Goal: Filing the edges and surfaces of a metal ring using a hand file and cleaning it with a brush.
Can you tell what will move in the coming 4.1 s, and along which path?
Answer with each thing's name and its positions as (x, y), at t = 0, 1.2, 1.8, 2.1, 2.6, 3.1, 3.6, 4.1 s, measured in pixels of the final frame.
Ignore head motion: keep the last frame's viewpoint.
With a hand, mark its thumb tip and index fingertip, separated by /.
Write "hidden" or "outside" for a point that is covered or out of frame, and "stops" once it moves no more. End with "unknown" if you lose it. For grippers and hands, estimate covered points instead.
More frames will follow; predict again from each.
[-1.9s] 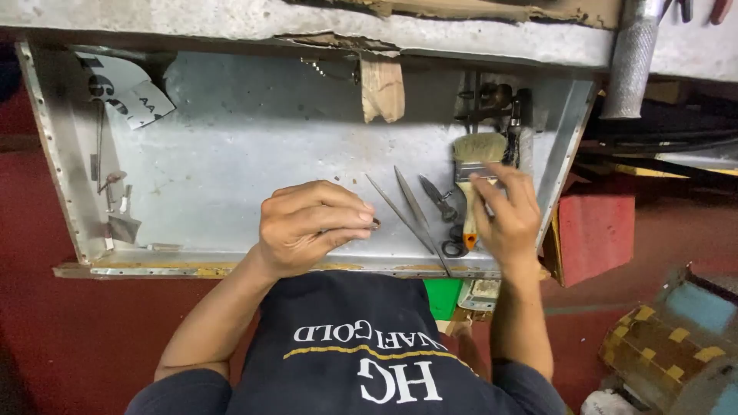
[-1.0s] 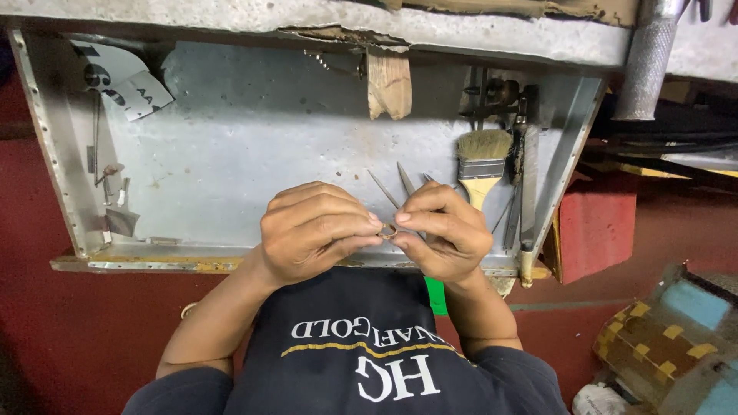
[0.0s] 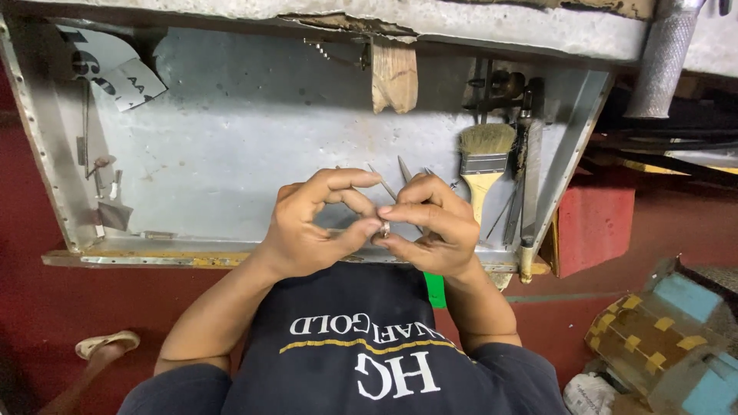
left hand: (377, 219)/(376, 177) (378, 226)/(386, 220) (378, 219)/(381, 217) (377, 221)/(379, 218) (378, 225)/(380, 221) (377, 221)/(378, 220) (381, 228)/(379, 224) (385, 227)/(383, 209)
right hand: (378, 231)/(385, 214) (387, 216)/(387, 213) (392, 224)/(398, 220) (393, 227)/(398, 220) (391, 225)/(395, 222) (392, 223)/(396, 218) (391, 223)/(395, 220) (398, 227)/(397, 216)

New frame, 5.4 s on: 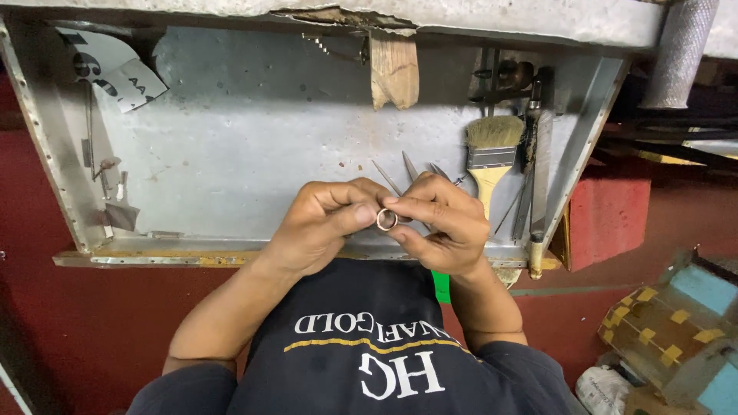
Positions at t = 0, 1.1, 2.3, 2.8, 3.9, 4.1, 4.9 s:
small metal ring: (386, 219) (366, 187) (379, 115) (380, 115) (380, 113) (381, 119) (381, 122)
tapered steel hand file: (412, 169) (446, 176) (409, 157) (415, 151) (410, 141) (379, 99) (377, 96)
left hand: (375, 211)/(384, 220) (349, 190)/(367, 170) (372, 118)/(373, 121) (375, 113)/(374, 125) (376, 110)/(374, 122) (373, 114)/(369, 124) (370, 116)/(370, 125)
right hand: (390, 227)/(389, 207) (453, 207)/(453, 200) (429, 203)/(428, 191) (442, 195)/(430, 184) (446, 185)/(428, 174) (426, 161)/(409, 148) (413, 152)/(402, 141)

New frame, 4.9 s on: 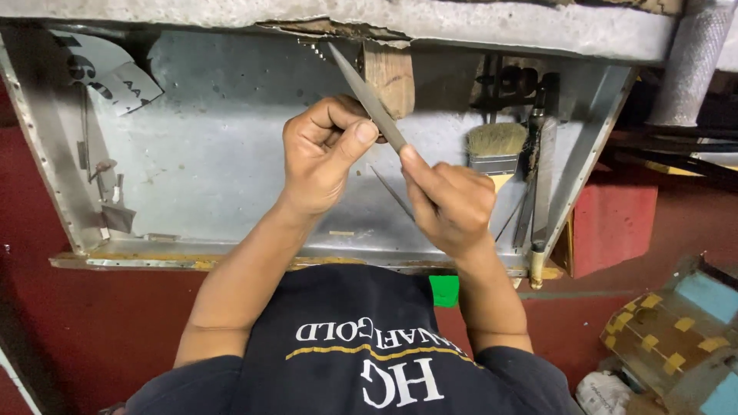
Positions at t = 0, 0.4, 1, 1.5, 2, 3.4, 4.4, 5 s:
tapered steel hand file: (376, 108) (379, 112) (403, 154) (383, 118) (405, 156) (381, 116) (378, 122) (416, 157)
right hand: (412, 164)/(401, 154) (410, 172)/(400, 161) (422, 205)/(416, 196) (404, 179)/(397, 167) (425, 206)/(416, 195) (430, 171)/(407, 162) (436, 177)/(402, 165) (456, 198)/(439, 191)

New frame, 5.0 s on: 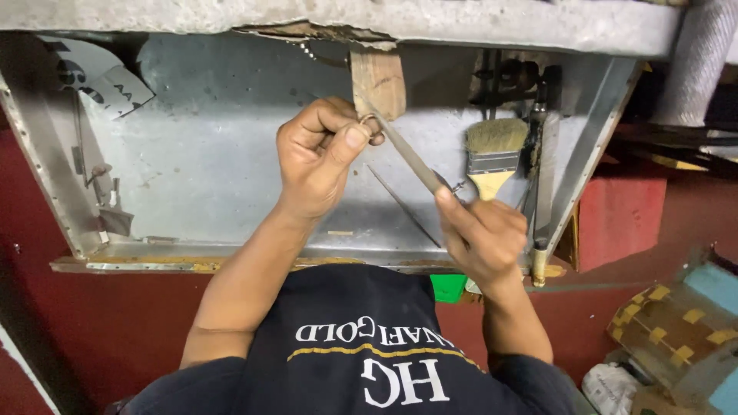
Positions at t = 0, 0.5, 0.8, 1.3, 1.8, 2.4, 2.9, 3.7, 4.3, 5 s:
small metal ring: (370, 126) (370, 132) (372, 126) (373, 131) (374, 136) (404, 241) (377, 171) (373, 130) stops
tapered steel hand file: (412, 158) (382, 132) (398, 154) (375, 117) (364, 113) (421, 165) (402, 137) (366, 123) (392, 144) (407, 153)
left hand: (361, 130)/(363, 138) (358, 131)/(358, 141) (363, 129)/(363, 140) (362, 128)/(362, 141) (362, 133)/(358, 140) (395, 250)/(400, 242) (370, 177)/(374, 178) (372, 136)/(371, 136) stops
right hand: (453, 200)/(435, 193) (419, 188)/(404, 178) (428, 205)/(415, 196) (399, 177)/(393, 168) (432, 162)/(407, 156) (401, 246)/(400, 222) (416, 203)/(430, 170) (418, 184)/(403, 168) (430, 188)/(416, 180) (448, 197)/(434, 191)

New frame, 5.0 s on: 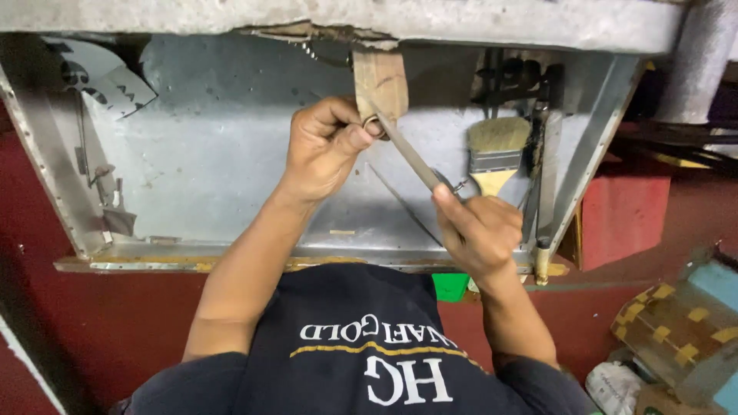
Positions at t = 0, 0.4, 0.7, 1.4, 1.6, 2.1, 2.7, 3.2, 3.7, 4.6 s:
tapered steel hand file: (407, 151) (404, 148) (403, 150) (398, 138) (373, 115) (380, 118) (381, 124) (393, 146) (390, 143) (391, 136)
right hand: (448, 194)/(434, 188) (440, 192)/(423, 185) (439, 196)/(428, 190) (439, 182)/(424, 175) (417, 161)/(403, 154) (423, 167)/(411, 160) (399, 177)/(394, 169) (410, 194)/(405, 186) (416, 195)/(402, 185) (425, 180)/(414, 173)

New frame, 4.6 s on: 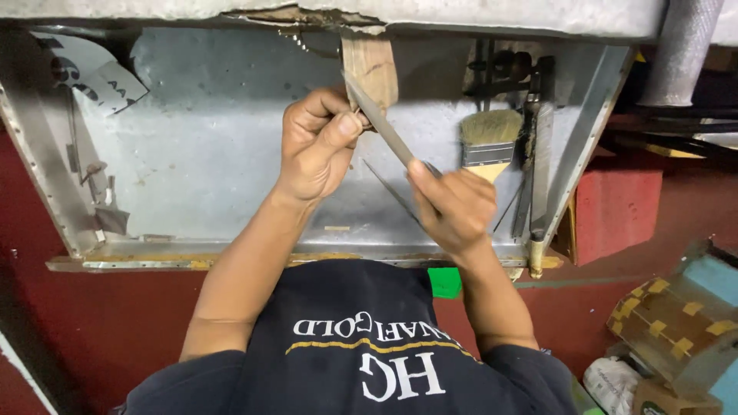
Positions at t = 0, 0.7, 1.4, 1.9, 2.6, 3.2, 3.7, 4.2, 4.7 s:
small metal ring: (361, 119) (364, 119) (359, 121) (356, 120) (365, 117) (364, 121) (364, 168) (364, 186) (355, 178)
tapered steel hand file: (384, 127) (367, 102) (358, 113) (379, 155) (375, 144) (344, 116) (412, 195) (402, 201) (402, 201)
paintbrush with orange-tipped wooden handle: (487, 160) (487, 160) (487, 160) (487, 160) (487, 160) (487, 160) (487, 160) (487, 167) (491, 175)
left hand: (356, 118)/(359, 123) (357, 119)/(356, 121) (353, 119)/(351, 121) (350, 130)/(356, 123) (355, 120)/(360, 120) (355, 118)/(360, 117) (366, 183)/(346, 147) (367, 196)/(335, 148) (355, 188)/(351, 183)
right hand: (419, 171)/(407, 163) (405, 152)/(396, 141) (406, 158)/(391, 146) (413, 182)/(402, 170) (418, 183)/(406, 174) (399, 155)/(389, 144) (429, 226)/(428, 215) (466, 218)/(493, 210) (502, 208)/(525, 203)

